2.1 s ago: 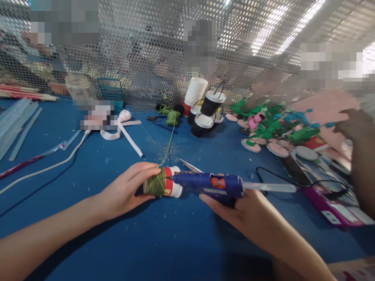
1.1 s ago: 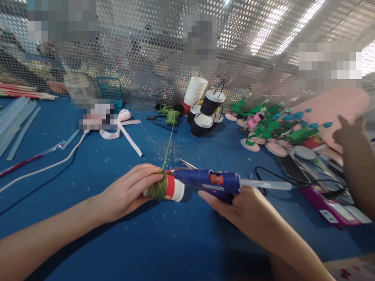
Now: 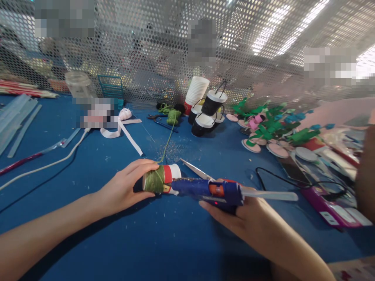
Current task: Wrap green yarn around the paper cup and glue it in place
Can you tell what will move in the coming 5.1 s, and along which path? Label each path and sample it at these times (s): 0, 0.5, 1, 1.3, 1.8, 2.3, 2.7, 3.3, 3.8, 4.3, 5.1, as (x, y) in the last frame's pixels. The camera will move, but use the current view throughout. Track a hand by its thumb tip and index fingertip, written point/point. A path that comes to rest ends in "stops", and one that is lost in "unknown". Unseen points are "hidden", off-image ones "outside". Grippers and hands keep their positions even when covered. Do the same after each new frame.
red and white paper cup wrapped in green yarn: (162, 179) (165, 186) (165, 184) (164, 182) (164, 183) (163, 184) (171, 195) (175, 199) (175, 198) (174, 195) (165, 184)
blue hot glue gun: (211, 191) (212, 181) (210, 167) (211, 141) (192, 143) (200, 147) (207, 151) stops
green yarn strand: (169, 141) (169, 141) (169, 141) (169, 141) (169, 141) (181, 145) (178, 148) (170, 154) (167, 157) (166, 158) (174, 145)
left hand: (153, 190)/(159, 167) (155, 193)/(165, 175) (153, 194)/(163, 177) (152, 190)/(162, 175) (152, 190)/(162, 176) (155, 195)/(159, 167) (160, 209)/(167, 181) (159, 208)/(170, 189) (147, 197)/(169, 199) (147, 199)/(169, 201) (159, 202)/(159, 165)
right hand: (205, 200)/(203, 199) (204, 190)/(214, 206) (199, 180)/(209, 186) (206, 147)/(210, 155) (180, 146)/(187, 159) (177, 139)/(177, 148) (172, 144)/(173, 152) (165, 154)/(167, 162) (161, 164)/(168, 172) (160, 168)/(166, 176) (171, 181)/(168, 167)

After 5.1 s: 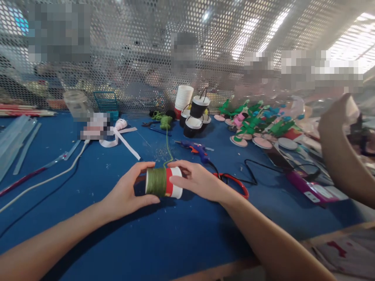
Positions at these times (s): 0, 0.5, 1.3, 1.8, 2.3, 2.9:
red and white paper cup wrapped in green yarn: (163, 182) (165, 192) (165, 191) (164, 188) (162, 184) (162, 180)
blue hot glue gun: (196, 150) (196, 150) (194, 151) (194, 149) (199, 144) (201, 164)
green yarn strand: (168, 148) (161, 157) (159, 146) stops
left hand: (159, 198)/(156, 166) (157, 203)/(161, 181) (151, 205)/(164, 179) (153, 198)/(162, 179) (151, 192)/(161, 176) (150, 187)/(160, 171)
right hand: (168, 178)/(165, 168) (170, 157)/(159, 164) (198, 147)/(204, 154) (195, 154)/(197, 157) (198, 160)/(199, 157) (194, 175)/(199, 181)

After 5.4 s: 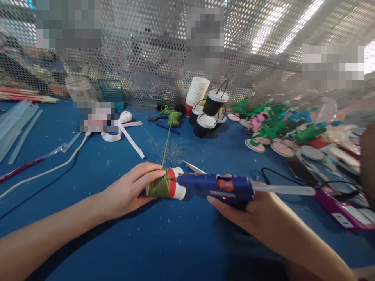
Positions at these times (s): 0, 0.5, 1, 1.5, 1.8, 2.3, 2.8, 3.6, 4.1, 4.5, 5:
red and white paper cup wrapped in green yarn: (166, 183) (165, 183) (165, 184) (169, 188) (171, 190) (171, 190) (170, 188) (172, 190) (170, 188) stops
blue hot glue gun: (220, 188) (221, 191) (220, 194) (220, 183) (218, 180) (220, 182) (224, 188) (222, 181) (221, 177) (222, 162) (206, 143)
left hand: (157, 192)/(166, 174) (156, 191)/(165, 173) (157, 192)/(167, 175) (152, 191)/(169, 181) (152, 191)/(170, 184) (151, 191)/(168, 186) (152, 190)/(169, 184) (153, 192)/(168, 186) (152, 189)/(167, 184) (150, 187)/(168, 182) (151, 186)/(168, 183)
right hand: (212, 199)/(215, 199) (215, 199)/(213, 199) (215, 201)/(215, 201) (213, 193)/(223, 205) (211, 192)/(230, 207) (212, 193)/(226, 206) (216, 198)/(225, 207) (213, 194)/(235, 209) (210, 191)/(219, 198) (211, 178)/(218, 180) (202, 143)/(212, 154)

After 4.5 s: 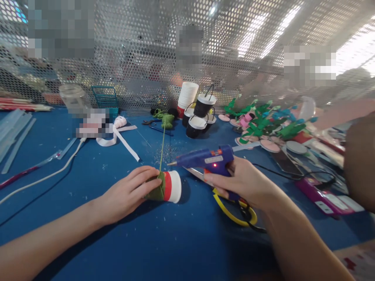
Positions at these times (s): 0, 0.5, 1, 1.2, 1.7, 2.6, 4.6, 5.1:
red and white paper cup wrapped in green yarn: (164, 186) (164, 185) (165, 187) (166, 187) (167, 192) (171, 194) (168, 193) (168, 193)
blue hot glue gun: (208, 160) (197, 144) (202, 153) stops
green yarn strand: (162, 148) (162, 148) (160, 155) (162, 157) (173, 154) (166, 160) (167, 156) (167, 156)
left hand: (146, 188)/(162, 182) (147, 187)/(162, 183) (147, 189)/(163, 184) (151, 191)/(164, 184) (159, 208)/(165, 182) (149, 196)/(168, 192) unknown
right hand: (202, 176)/(209, 178) (194, 144)/(204, 154) (154, 162)/(160, 172) (158, 160)/(162, 166) (169, 152)/(172, 159) (163, 167)/(167, 173) stops

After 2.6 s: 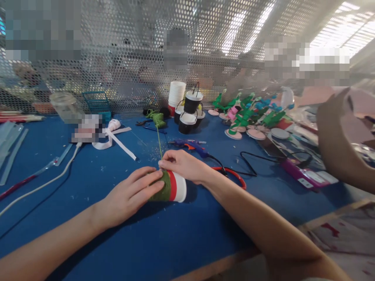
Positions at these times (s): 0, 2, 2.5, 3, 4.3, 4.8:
red and white paper cup wrapped in green yarn: (168, 187) (165, 186) (165, 186) (165, 186) (170, 194) (170, 194)
right hand: (158, 162)/(163, 168) (160, 161)/(166, 169) (160, 162)/(166, 169) (160, 162)/(166, 169) (167, 170)/(172, 175) (166, 171)/(169, 176)

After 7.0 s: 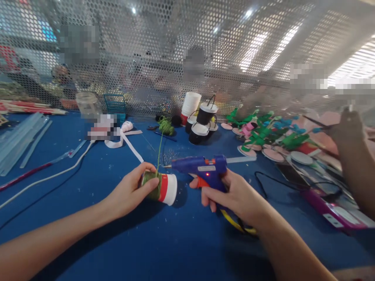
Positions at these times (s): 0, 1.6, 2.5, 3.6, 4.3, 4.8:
blue hot glue gun: (202, 169) (207, 194) (211, 191) (212, 199) (213, 193) (206, 173)
left hand: (158, 178)/(156, 175) (157, 181)/(157, 177) (157, 188)/(161, 181) stops
right hand: (199, 186)/(196, 182) (202, 206)/(200, 201) (203, 204)/(215, 217) (207, 209)/(207, 207) (205, 203)/(213, 211) (198, 187)/(203, 193)

